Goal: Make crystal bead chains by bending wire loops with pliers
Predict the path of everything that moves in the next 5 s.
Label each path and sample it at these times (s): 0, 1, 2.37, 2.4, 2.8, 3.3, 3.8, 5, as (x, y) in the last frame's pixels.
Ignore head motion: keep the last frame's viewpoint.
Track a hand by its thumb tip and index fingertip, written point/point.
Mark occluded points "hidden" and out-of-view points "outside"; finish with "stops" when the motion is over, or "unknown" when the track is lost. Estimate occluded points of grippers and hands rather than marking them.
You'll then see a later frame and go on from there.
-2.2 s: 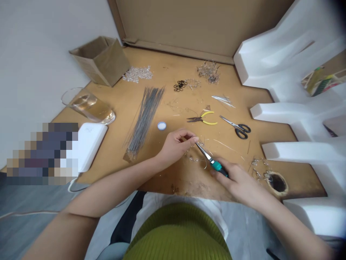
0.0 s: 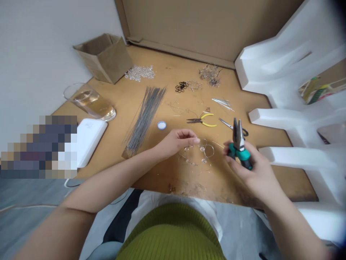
green-handled needle-nose pliers: (239, 149) (229, 144) (225, 153) (225, 153) (218, 151) (216, 148) (227, 148) (220, 161)
crystal bead and wire chain: (203, 149) (203, 153) (200, 160) (200, 160) (201, 160) (201, 159) (204, 152) (203, 149)
left hand: (201, 141)/(196, 143) (204, 147)/(201, 146) (201, 155)/(200, 152) (201, 154)/(200, 152) (204, 149)/(201, 151) (198, 153)/(198, 153) (199, 145)/(196, 147) (197, 142)/(196, 145)
right hand: (226, 158)/(225, 149) (213, 147)/(214, 143) (208, 153)/(210, 147) (208, 153)/(210, 147) (203, 155)/(207, 146) (205, 155)/(205, 148) (217, 155)/(216, 148) (224, 168)/(225, 156)

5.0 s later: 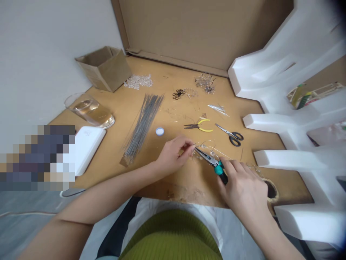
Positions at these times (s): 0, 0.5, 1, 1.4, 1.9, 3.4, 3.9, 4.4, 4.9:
green-handled needle-nose pliers: (216, 165) (217, 160) (214, 152) (230, 138) (201, 127) (242, 104) (242, 103) (243, 104) (234, 111)
crystal bead and wire chain: (200, 153) (199, 149) (197, 141) (196, 146) (189, 143) (217, 129) (213, 130) (218, 124) (218, 124)
left hand: (193, 147)/(192, 150) (192, 144)/(190, 146) (188, 138)/(188, 139) (189, 136)/(186, 137) (188, 136)/(187, 138) (233, 107)/(218, 110) (226, 105)/(216, 107) (219, 112)/(217, 116) unknown
right hand: (220, 172)/(221, 160) (222, 163)/(224, 159) (219, 156)/(223, 155) (217, 146)/(218, 137) (190, 134)/(192, 129) (225, 113)/(227, 110) (220, 114)/(221, 104) (225, 113)/(226, 103) (225, 119)/(222, 107)

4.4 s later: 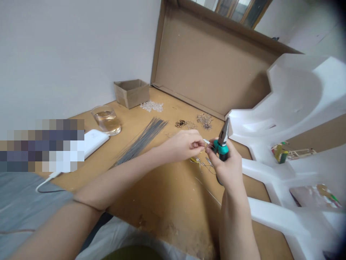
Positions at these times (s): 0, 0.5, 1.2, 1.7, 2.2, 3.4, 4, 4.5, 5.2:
green-handled needle-nose pliers: (221, 147) (214, 150) (227, 145) (228, 145) (233, 143) (224, 141) (230, 142) (229, 142) (226, 143)
crystal bead and wire chain: (202, 157) (201, 157) (203, 154) (202, 158) (204, 147) (211, 126) (214, 133) (212, 135) (210, 139)
right hand: (208, 149)/(210, 142) (207, 154)/(206, 144) (212, 147)/(214, 141) (214, 148)/(216, 143) (222, 143)/(220, 138) (210, 142)/(213, 136) (221, 139)/(223, 136) (222, 138)/(221, 138) (218, 138)/(215, 140)

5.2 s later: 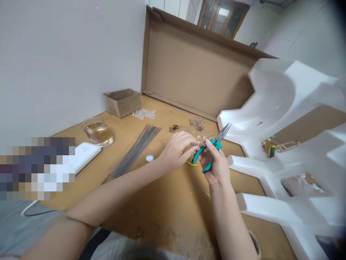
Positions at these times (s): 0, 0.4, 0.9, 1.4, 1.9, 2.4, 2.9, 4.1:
green-handled needle-nose pliers: (214, 144) (212, 154) (209, 156) (215, 155) (215, 157) (216, 160) (215, 160) (182, 177)
crystal bead and wire chain: (200, 141) (184, 145) (179, 151) (181, 155) (180, 159) (184, 152) (188, 149) (188, 147)
left hand: (197, 146)/(198, 148) (187, 135)/(184, 138) (185, 138)/(181, 141) (187, 144)/(183, 146) (190, 148)/(185, 151) (191, 142)/(186, 145) (192, 139)/(187, 143) (187, 133)/(190, 134)
right hand: (207, 140)/(205, 141) (208, 156)/(208, 147) (215, 159)/(210, 154) (224, 156)/(221, 155) (223, 157)/(217, 153) (225, 163)/(225, 163) (223, 164)/(224, 164) (178, 180)/(183, 170)

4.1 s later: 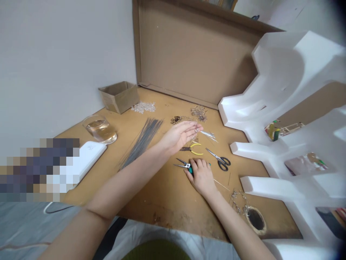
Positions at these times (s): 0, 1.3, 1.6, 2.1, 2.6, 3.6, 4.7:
crystal bead and wire chain: (196, 137) (204, 136) (207, 140) (207, 141) (208, 140) (208, 141) (209, 137)
left hand: (194, 123)/(196, 124) (206, 125)/(201, 130) (208, 127)/(204, 133) (210, 127)/(204, 134) (207, 128)/(204, 133) stops
right hand: (186, 169)/(190, 160) (212, 137)/(208, 136) (216, 136)/(212, 142) (216, 136)/(212, 142) (218, 135)/(212, 141) (218, 135)/(213, 141) (224, 133)/(218, 134)

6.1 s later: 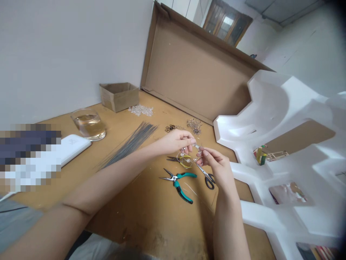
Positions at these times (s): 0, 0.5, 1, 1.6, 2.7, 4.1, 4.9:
left hand: (197, 141)/(195, 146) (194, 130)/(192, 140) (195, 131)/(194, 141) (197, 132)/(196, 140) (197, 138)/(194, 140) stops

